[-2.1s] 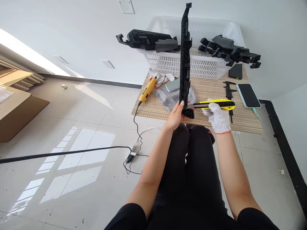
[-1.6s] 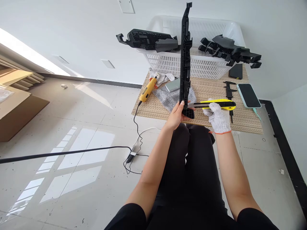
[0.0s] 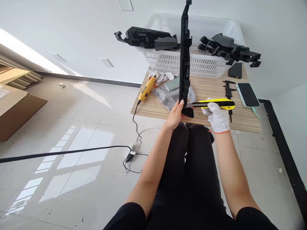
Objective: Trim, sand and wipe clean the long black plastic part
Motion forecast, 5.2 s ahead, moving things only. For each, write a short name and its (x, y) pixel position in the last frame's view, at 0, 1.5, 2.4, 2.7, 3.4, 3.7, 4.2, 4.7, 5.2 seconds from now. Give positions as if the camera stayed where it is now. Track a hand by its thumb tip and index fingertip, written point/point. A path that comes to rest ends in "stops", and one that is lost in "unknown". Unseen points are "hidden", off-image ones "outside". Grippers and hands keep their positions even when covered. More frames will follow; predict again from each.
left hand: (183, 101)/(190, 99) (184, 101)/(190, 100) (183, 100)/(190, 100) (183, 101)/(189, 100) (182, 101)/(189, 100) (182, 100)/(189, 100) (190, 105)/(189, 101) (189, 108)/(189, 103) (185, 111)/(189, 101)
right hand: (208, 103)/(209, 99) (206, 104)/(207, 99) (206, 104)/(206, 100) (206, 105)/(207, 100) (207, 104)/(208, 100) (207, 104)/(209, 100) (210, 102)/(212, 101) (215, 98)/(217, 100) (209, 96)/(213, 98)

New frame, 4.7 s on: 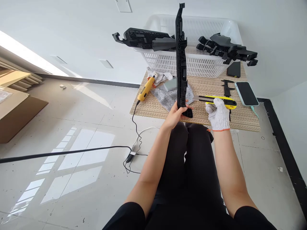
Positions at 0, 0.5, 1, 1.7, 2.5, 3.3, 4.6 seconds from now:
yellow utility knife: (215, 101) (211, 99) (207, 97) (205, 90) stops
left hand: (187, 108)/(188, 102) (183, 110)/(187, 101) (185, 108)/(187, 101) (184, 109)/(187, 100) (187, 108)/(187, 109) stops
right hand: (213, 97)/(216, 99) (208, 96)/(211, 97) (207, 96)/(208, 100) (190, 111)/(193, 103) (186, 116)/(188, 105) (187, 117)/(188, 106) (187, 117)/(189, 107)

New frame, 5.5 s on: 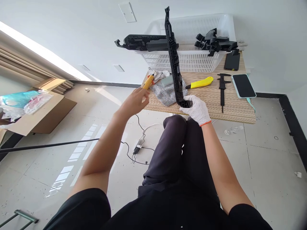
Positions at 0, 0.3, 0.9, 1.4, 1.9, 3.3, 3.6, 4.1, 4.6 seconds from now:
grey-white sanding block: (167, 81) (167, 81) (167, 81) (167, 81) (167, 81) (154, 78) (155, 77) (158, 78) (159, 80)
left hand: (149, 98)/(149, 100) (132, 101)/(129, 103) (128, 103)/(129, 100) (127, 102)/(125, 106) (136, 98)/(136, 101) (158, 80)/(149, 72) (162, 79)/(148, 70) (164, 80)/(156, 73) (164, 81)/(156, 73)

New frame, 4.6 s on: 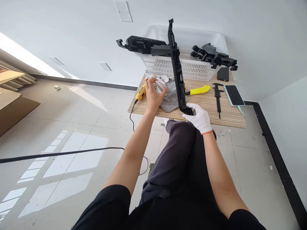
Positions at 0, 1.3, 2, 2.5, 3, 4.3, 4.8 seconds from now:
grey-white sanding block: (160, 85) (161, 86) (161, 86) (161, 86) (161, 86) (165, 86) (166, 88)
left hand: (165, 87)/(157, 78) (166, 90)/(156, 81) (167, 91)/(159, 79) (168, 91)/(159, 80) (168, 94)/(159, 79) (174, 90)/(167, 78) (168, 93)/(166, 80)

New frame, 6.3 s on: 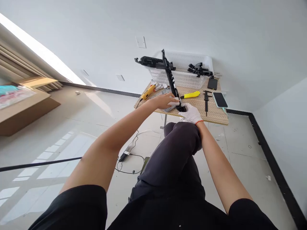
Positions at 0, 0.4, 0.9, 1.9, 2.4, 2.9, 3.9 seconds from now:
long black plastic part: (171, 80) (171, 82) (175, 81) (178, 79) (171, 80) (174, 75) (177, 71)
grey-white sanding block: (175, 102) (177, 104) (181, 101) (189, 103) (187, 105) (177, 105) (184, 100)
left hand: (172, 107)/(179, 102) (175, 107)/(182, 103) (177, 107)/(184, 100) (185, 109)/(192, 104) (186, 111)/(189, 111) (178, 97)/(182, 99) (169, 96)/(171, 96)
right hand: (179, 114)/(181, 107) (183, 115)/(184, 108) (186, 111)/(185, 106) (190, 106)/(192, 101) (189, 103)/(185, 104) (183, 98)/(178, 100) (185, 96)/(187, 102)

